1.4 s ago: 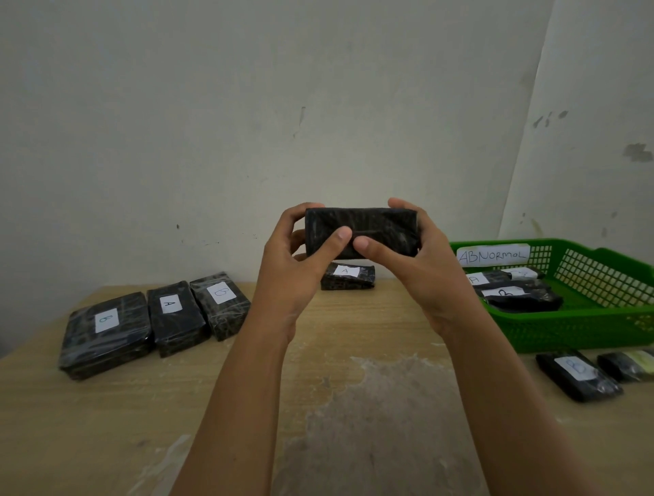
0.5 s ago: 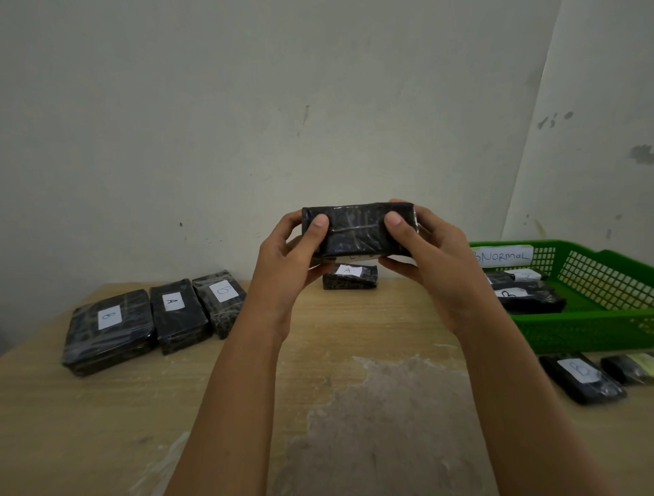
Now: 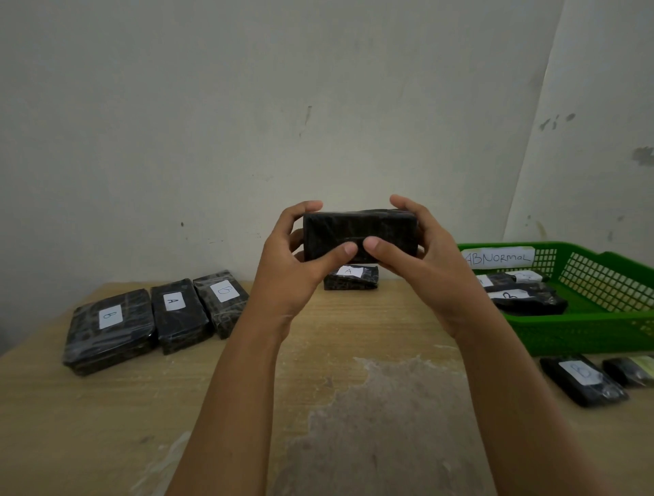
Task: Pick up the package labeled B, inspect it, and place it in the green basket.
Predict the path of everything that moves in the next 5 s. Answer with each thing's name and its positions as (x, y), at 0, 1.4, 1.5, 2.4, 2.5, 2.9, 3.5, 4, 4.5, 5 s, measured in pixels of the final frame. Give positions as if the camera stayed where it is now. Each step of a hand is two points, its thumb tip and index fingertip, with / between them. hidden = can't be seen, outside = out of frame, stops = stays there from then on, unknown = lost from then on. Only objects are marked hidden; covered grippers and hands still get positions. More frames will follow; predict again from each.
long black wrapped package labeled B: (361, 235) (367, 235) (368, 235) (360, 234) (357, 237) (354, 238) (356, 238) (352, 242) (350, 246) (343, 245)
left hand: (352, 249)/(326, 207) (349, 227)/(345, 216) (344, 224)/(345, 215) (344, 220)/(332, 221) (337, 220)/(341, 232) (344, 240)/(330, 215) (343, 235)/(335, 221) (342, 241)/(331, 225) (338, 238)/(331, 229) (340, 235)/(322, 229)
right hand: (372, 241)/(391, 196) (382, 224)/(382, 223) (382, 223)/(382, 223) (382, 258)/(385, 209) (380, 259)/(384, 208) (370, 243)/(376, 217) (370, 239)/(371, 220) (366, 240)/(367, 224) (395, 217)/(367, 233) (376, 224)/(359, 231)

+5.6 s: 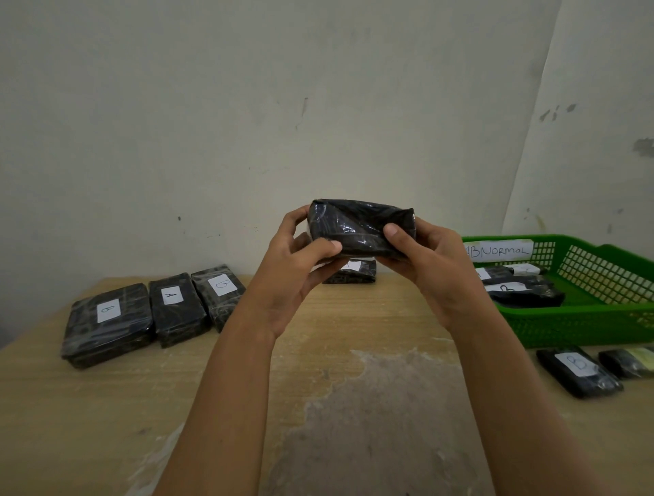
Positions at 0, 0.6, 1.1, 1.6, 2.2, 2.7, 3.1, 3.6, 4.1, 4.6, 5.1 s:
long black wrapped package labeled B: (361, 227) (337, 221) (347, 222) (348, 226) (352, 223) (339, 250) (355, 233) (359, 239) (360, 236) (355, 238) (447, 251)
left hand: (337, 245)/(326, 214) (356, 244)/(315, 198) (343, 224)/(337, 203) (344, 226)/(340, 212) (333, 215)/(324, 200) (341, 238)/(331, 207) (365, 265)/(354, 215) (356, 238)/(354, 222) (357, 224)/(354, 214) (347, 242)/(335, 225) (370, 253)/(382, 268)
right hand: (386, 230)/(376, 222) (373, 220)/(365, 197) (353, 230)/(358, 206) (357, 235)/(362, 212) (369, 245)/(375, 229) (379, 221)/(363, 215) (368, 237)/(363, 220) (370, 234)/(367, 222) (369, 240)/(367, 225) (379, 226)/(396, 195) (454, 266)/(453, 234)

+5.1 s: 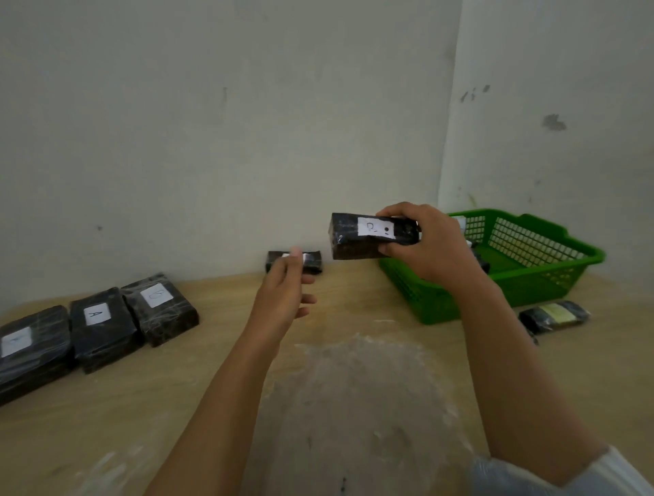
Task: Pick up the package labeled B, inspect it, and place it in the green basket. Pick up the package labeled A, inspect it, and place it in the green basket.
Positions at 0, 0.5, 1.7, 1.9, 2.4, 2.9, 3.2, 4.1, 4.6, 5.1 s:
long black wrapped package labeled B: (374, 235) (478, 248) (465, 276) stops
long black wrapped package labeled A: (293, 262) (293, 262) (293, 262) (292, 264) (291, 254) (274, 217) (265, 201) (265, 209) (271, 211) (271, 214)
left hand: (296, 245)/(312, 259) (383, 306)/(381, 300) (275, 279)/(273, 267) (277, 277)/(269, 251) (276, 270)/(268, 246) (257, 240)/(240, 193) (244, 196)/(235, 190) (244, 203)/(238, 200) (265, 219)/(242, 203) (251, 218)/(245, 207)
right hand: (381, 249)/(378, 218) (490, 258)/(481, 235) (313, 296)/(321, 285) (312, 294)/(323, 284) (326, 281)/(329, 264) (303, 222)/(312, 195) (302, 204)/(311, 172) (275, 219)/(306, 178) (284, 207)/(310, 181) (294, 222)/(310, 183)

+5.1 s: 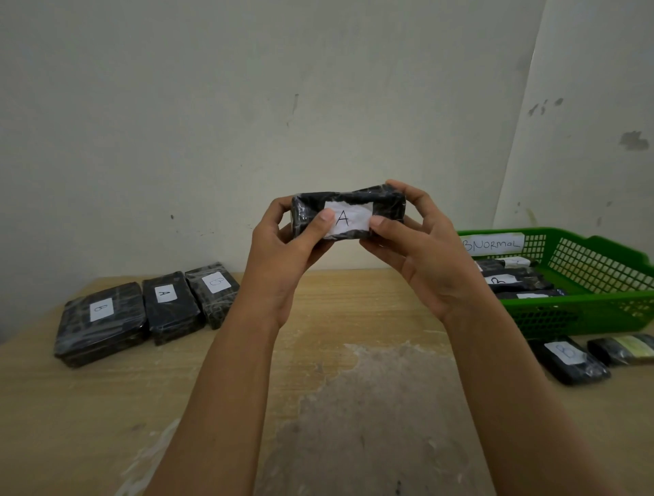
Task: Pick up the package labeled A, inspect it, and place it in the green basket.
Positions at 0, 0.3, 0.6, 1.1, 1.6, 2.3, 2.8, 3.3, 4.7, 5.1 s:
left hand: (329, 216)/(321, 206) (320, 213)/(320, 204) (322, 217)/(320, 200) (325, 222)/(315, 198) (336, 220)/(320, 208) (318, 210)/(322, 215) (311, 208)/(323, 218) (322, 223)/(319, 210) (331, 217)/(321, 208) (323, 212)/(328, 209)
right hand: (369, 223)/(384, 188) (377, 225)/(386, 188) (380, 225)/(388, 190) (375, 223)/(386, 184) (362, 228)/(377, 199) (382, 223)/(373, 211) (388, 211)/(369, 214) (376, 232)/(377, 202) (356, 222)/(364, 212) (380, 213)/(367, 212)

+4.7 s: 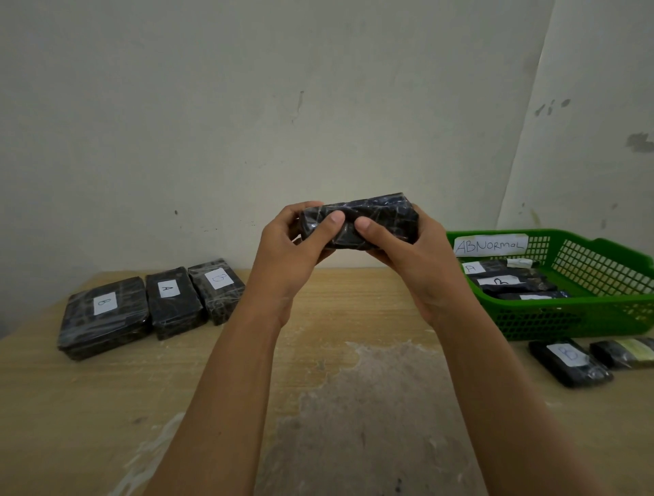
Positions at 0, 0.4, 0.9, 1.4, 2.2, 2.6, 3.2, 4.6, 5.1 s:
long black wrapped package labeled A: (359, 222) (357, 219) (355, 218) (354, 217) (355, 224) (360, 226) (342, 223) (357, 217) (356, 214)
left hand: (336, 215)/(326, 205) (327, 210)/(332, 207) (333, 218)/(325, 205) (337, 222)/(330, 210) (334, 224)/(330, 207) (339, 219)/(333, 211) (330, 216)/(323, 203) (345, 214)/(344, 192) (333, 197)/(334, 185)
right hand: (361, 220)/(369, 211) (385, 212)/(372, 210) (365, 227)/(369, 213) (380, 231)/(377, 200) (368, 227)/(375, 202) (371, 223)/(377, 211) (388, 211)/(389, 181) (360, 227)/(366, 206) (371, 225)/(371, 215)

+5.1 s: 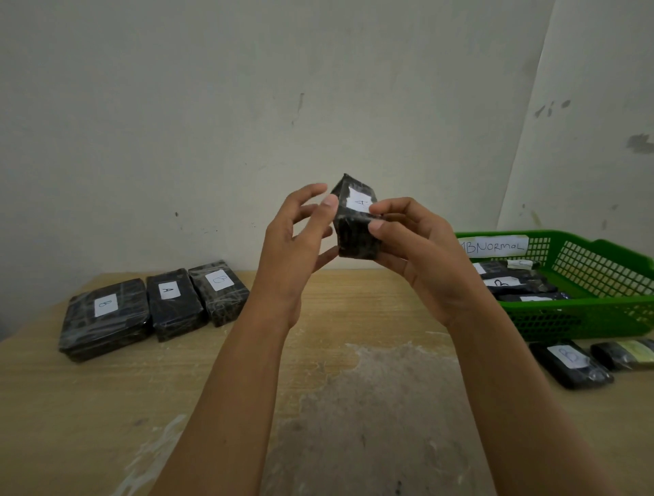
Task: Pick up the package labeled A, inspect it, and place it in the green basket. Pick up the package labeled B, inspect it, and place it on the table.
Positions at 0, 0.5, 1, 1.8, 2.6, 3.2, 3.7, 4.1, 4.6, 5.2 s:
long black wrapped package labeled A: (356, 217) (353, 232) (347, 223) (362, 213) (386, 228) (555, 243) (564, 277) (558, 279) (547, 282) hidden
left hand: (333, 199)/(334, 188) (346, 242)/(343, 200) (345, 216)/(349, 205) (325, 198)/(320, 188) (324, 214)/(336, 220) (427, 303)/(430, 298) (433, 308)/(435, 304) (426, 310)/(430, 306) (263, 296)/(270, 294) (191, 312)/(200, 304)
right hand: (371, 228)/(370, 218) (361, 222)/(361, 198) (349, 241)/(357, 207) (404, 196)/(381, 201) (385, 248)/(387, 208) (543, 244)/(558, 231) (547, 285)/(568, 275) (505, 235)/(512, 238) (294, 321)/(295, 313) (209, 316)/(239, 290)

